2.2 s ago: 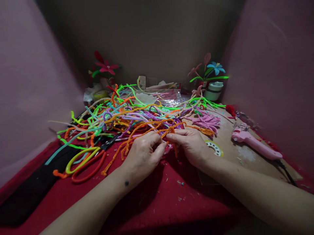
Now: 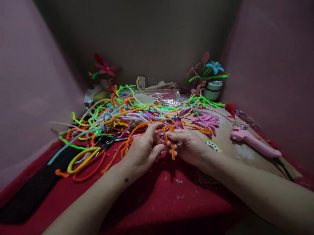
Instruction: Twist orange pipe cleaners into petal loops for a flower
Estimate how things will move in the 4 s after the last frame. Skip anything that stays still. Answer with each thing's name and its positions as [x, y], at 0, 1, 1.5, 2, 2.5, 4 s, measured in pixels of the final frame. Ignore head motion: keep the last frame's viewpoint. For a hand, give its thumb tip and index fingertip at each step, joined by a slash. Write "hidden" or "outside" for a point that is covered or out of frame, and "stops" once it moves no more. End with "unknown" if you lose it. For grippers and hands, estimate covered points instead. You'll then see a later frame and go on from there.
orange pipe cleaner petal loop: [169, 134] [170, 132] [168, 132] [169, 134] [166, 131] [163, 131]
left hand: [164, 145]/[165, 126] [168, 137]/[164, 148] [166, 138]/[164, 146] [163, 143]/[166, 143] [160, 139]/[160, 140] [167, 140]/[163, 141]
right hand: [168, 135]/[168, 139] [165, 134]/[168, 140] [165, 134]/[167, 142] [166, 140]/[167, 142] [163, 143]/[162, 144] [167, 133]/[172, 136]

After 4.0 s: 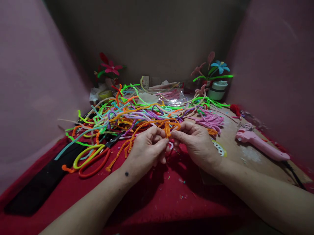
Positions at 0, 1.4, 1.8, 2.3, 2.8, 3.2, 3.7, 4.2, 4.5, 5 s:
orange pipe cleaner petal loop: [167, 130] [171, 129] [165, 124] stops
left hand: [171, 139]/[167, 140] [171, 137]/[168, 137] [164, 132]/[161, 131] stops
right hand: [172, 132]/[176, 135] [170, 133]/[169, 136] [171, 138]/[168, 132] [172, 139]/[169, 131] [173, 138]/[168, 131] [176, 138]/[168, 132] [176, 134]/[168, 132] [178, 127]/[169, 132] [182, 141]/[170, 131] [178, 133]/[173, 133]

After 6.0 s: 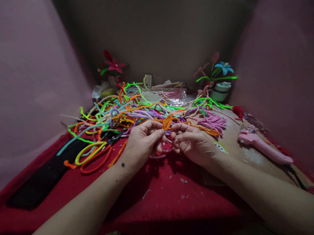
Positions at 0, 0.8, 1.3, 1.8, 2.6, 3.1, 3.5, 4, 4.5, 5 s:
orange pipe cleaner petal loop: [167, 123] [167, 123] [166, 123] [166, 123] [175, 128] [175, 130] [175, 129] [174, 130] [170, 136] [174, 142]
left hand: [167, 130]/[163, 129] [167, 130]/[164, 129] [167, 130]/[163, 129] [167, 130]/[163, 128] [172, 136]/[172, 136] [169, 136]/[168, 142] [168, 137]/[165, 143] [173, 139]/[169, 146] [173, 138]/[174, 141] [172, 141]/[175, 146]
right hand: [178, 140]/[174, 129] [177, 142]/[174, 127] [178, 143]/[175, 130] [175, 145]/[174, 129] [172, 134]/[172, 132] [173, 136]/[173, 134] [173, 135]/[175, 135] [171, 138]/[172, 142] [166, 145]/[171, 151] [166, 151]/[172, 155]

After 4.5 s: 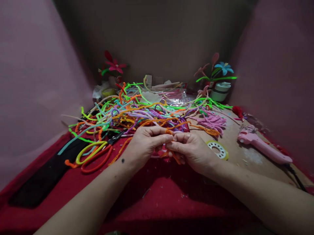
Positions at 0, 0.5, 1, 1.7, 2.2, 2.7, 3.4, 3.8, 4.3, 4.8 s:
orange pipe cleaner petal loop: [170, 136] [174, 142] [173, 130] [174, 132] [170, 137] [171, 141] [173, 133] [174, 130] [173, 130] [171, 137]
left hand: [173, 138]/[174, 141] [172, 140]/[175, 145] [175, 140]/[170, 139] [166, 138]/[165, 144] [172, 136]/[168, 143] [172, 141]/[171, 147] [167, 124]/[165, 133] [171, 140]/[168, 142] [171, 137]/[170, 139] [165, 143]/[169, 148]
right hand: [166, 145]/[171, 151] [166, 150]/[172, 154] [171, 136]/[176, 143] [170, 137]/[176, 145] [166, 145]/[173, 154] [169, 152]/[171, 156] [169, 140]/[173, 145] [173, 134]/[174, 141] [172, 136]/[176, 138] [170, 143]/[174, 147]

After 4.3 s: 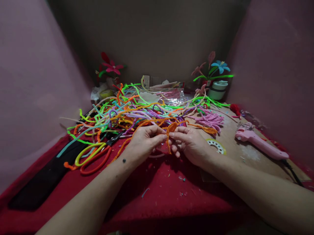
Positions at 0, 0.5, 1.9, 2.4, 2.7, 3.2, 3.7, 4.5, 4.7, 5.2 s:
orange pipe cleaner petal loop: [171, 129] [168, 137] [173, 137] [171, 130] [171, 132] [173, 133] [172, 129] [175, 130] [172, 130] [170, 137]
left hand: [168, 136]/[168, 138] [163, 142]/[167, 147] [171, 140]/[167, 145] [170, 135]/[167, 141] [170, 139]/[167, 145] [171, 141]/[167, 146] [171, 134]/[167, 139] [169, 141]/[171, 144] [169, 136]/[168, 140] [169, 137]/[170, 140]
right hand: [169, 135]/[173, 137] [168, 142]/[172, 146] [174, 144]/[173, 144] [173, 130]/[172, 138] [172, 130]/[174, 140] [173, 128]/[176, 134] [170, 131]/[173, 139] [169, 133]/[175, 140] [168, 133]/[172, 140] [166, 147]/[168, 151]

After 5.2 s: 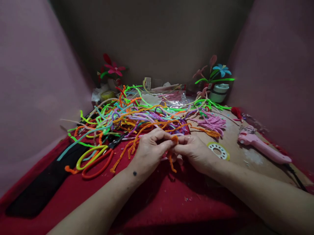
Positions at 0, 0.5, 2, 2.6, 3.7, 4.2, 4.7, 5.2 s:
orange pipe cleaner petal loop: [175, 140] [174, 135] [162, 141] [167, 139] [169, 139] [170, 141] [170, 144] [167, 140]
left hand: [174, 141]/[175, 144] [159, 130]/[162, 129] [156, 138]/[158, 134] [158, 136]/[160, 132] [161, 139]/[161, 138] [164, 133]/[168, 131] [170, 138]/[166, 140] [172, 143]/[171, 145]
right hand: [171, 151]/[173, 155] [170, 141]/[176, 149] [170, 155]/[174, 157] [172, 152]/[177, 152] [175, 152]/[178, 153] [172, 149]/[177, 152] [169, 150]/[171, 152] [170, 151]/[174, 153]

